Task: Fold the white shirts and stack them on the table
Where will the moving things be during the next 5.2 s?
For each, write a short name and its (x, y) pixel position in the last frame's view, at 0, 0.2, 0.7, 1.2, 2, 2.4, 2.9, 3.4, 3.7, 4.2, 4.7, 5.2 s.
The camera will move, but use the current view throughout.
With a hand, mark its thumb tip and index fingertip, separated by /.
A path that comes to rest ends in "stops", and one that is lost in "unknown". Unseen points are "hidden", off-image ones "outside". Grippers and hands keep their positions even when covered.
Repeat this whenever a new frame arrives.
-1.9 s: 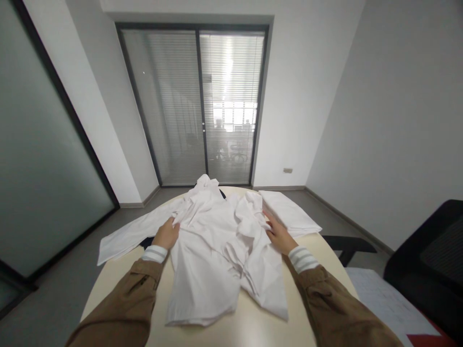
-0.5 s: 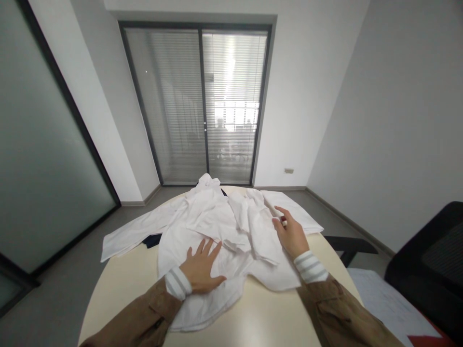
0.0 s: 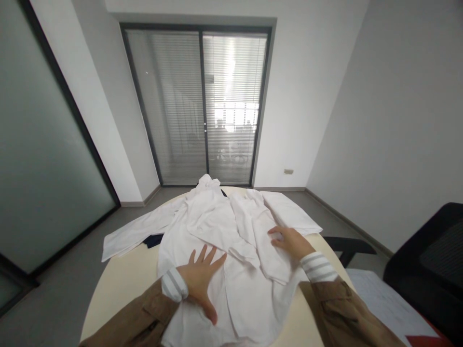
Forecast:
white shirt: (229, 262) (232, 266) (233, 269) (227, 273) (232, 264) (231, 264) (227, 262) (224, 264) (224, 265) (228, 266) stops
left hand: (209, 332)/(224, 253) outside/(228, 262) outside/(232, 269) (225, 270)/(232, 253) unknown
right hand: (275, 242)/(270, 236) (287, 261)/(278, 250) (257, 246)/(250, 230) (239, 274)/(236, 246) (241, 245)/(239, 241) (241, 246)/(238, 241) (247, 241)/(250, 222) (247, 241)/(252, 222) (246, 238)/(250, 223) (257, 238)/(259, 229) (270, 236)/(268, 231) (252, 250)/(244, 215)

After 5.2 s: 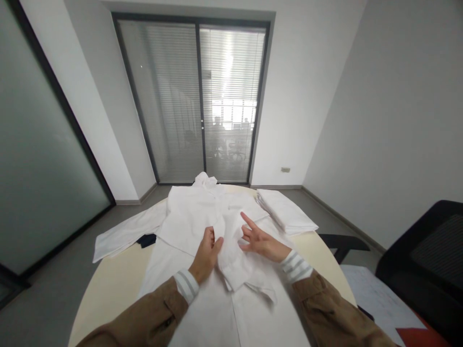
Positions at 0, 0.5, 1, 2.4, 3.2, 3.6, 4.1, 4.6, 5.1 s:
left hand: (224, 237)/(222, 231) (215, 234)/(210, 222) (218, 236)/(214, 222) (216, 238)/(218, 227) (199, 250)/(208, 249) (194, 258)/(213, 251) (185, 241)/(184, 251) (176, 226)/(180, 252) (164, 285)/(181, 256)
right hand: (247, 249)/(239, 213) (241, 253)/(246, 261) (267, 258)/(262, 247) (225, 245)/(221, 228) (233, 241)/(231, 238) (229, 252)/(221, 246) (230, 257)/(218, 253) (228, 258)/(215, 255) (221, 261)/(219, 263)

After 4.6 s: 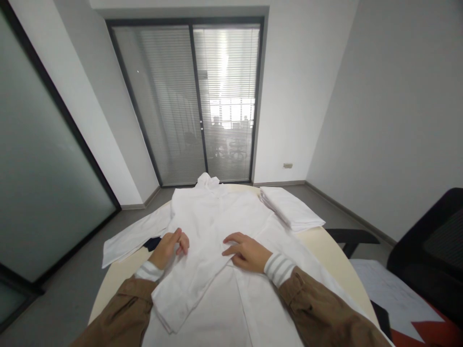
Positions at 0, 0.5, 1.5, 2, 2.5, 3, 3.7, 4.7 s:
left hand: (181, 228)/(186, 254) (173, 288)/(188, 258) (174, 233)/(167, 231) (171, 232)/(168, 225) (170, 219)/(171, 218) (170, 220)/(171, 219) (168, 223)/(174, 214) (177, 220)/(176, 210)
right hand: (234, 258)/(222, 256) (228, 262)/(226, 264) (265, 236)/(268, 234) (268, 234)/(269, 232) (263, 232)/(267, 233) (264, 231)/(266, 233) (249, 241)/(245, 237) (236, 264)/(224, 243)

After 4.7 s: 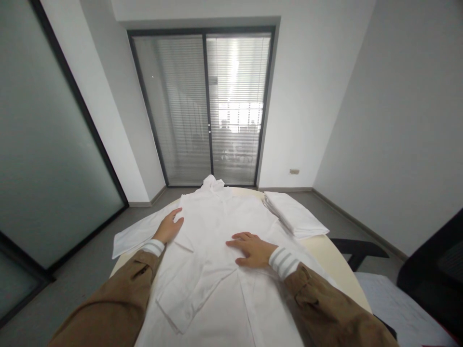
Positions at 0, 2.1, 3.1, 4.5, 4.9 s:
white shirt: (228, 267) (226, 249) (234, 259) (242, 263) (243, 264)
left hand: (182, 219)/(182, 209) (206, 207)/(210, 195) (215, 235)/(213, 228) (225, 280)/(231, 279) (231, 279)/(237, 284)
right hand: (237, 264)/(227, 243) (210, 201)/(208, 197) unknown

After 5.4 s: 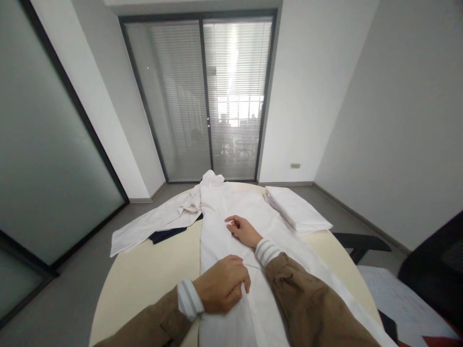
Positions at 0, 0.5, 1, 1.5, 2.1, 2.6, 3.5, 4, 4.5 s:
left hand: (237, 290)/(245, 294) (242, 318)/(247, 318) outside outside outside (236, 263)/(234, 248) (233, 269)/(229, 242) (225, 273)/(228, 246) (223, 275)/(234, 248)
right hand: (227, 226)/(225, 223) (227, 228)/(225, 223) (228, 228)/(225, 224) (228, 228)/(225, 224) (229, 227)/(227, 226) (230, 226)/(227, 224) (245, 236)/(244, 222) (282, 233)/(286, 234) (284, 234)/(279, 227)

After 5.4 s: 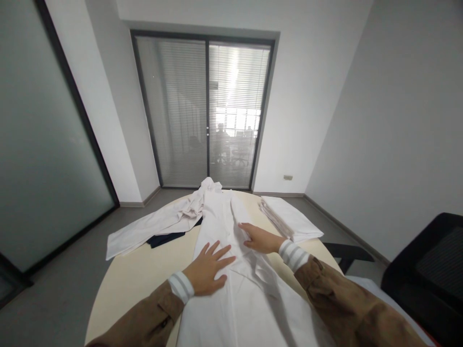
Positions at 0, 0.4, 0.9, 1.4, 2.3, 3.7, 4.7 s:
right hand: (245, 245)/(238, 225) (240, 253)/(234, 225) (241, 259)/(232, 243) (254, 300)/(232, 278) (243, 292)/(237, 288) (240, 253)/(232, 241) (243, 261)/(235, 263)

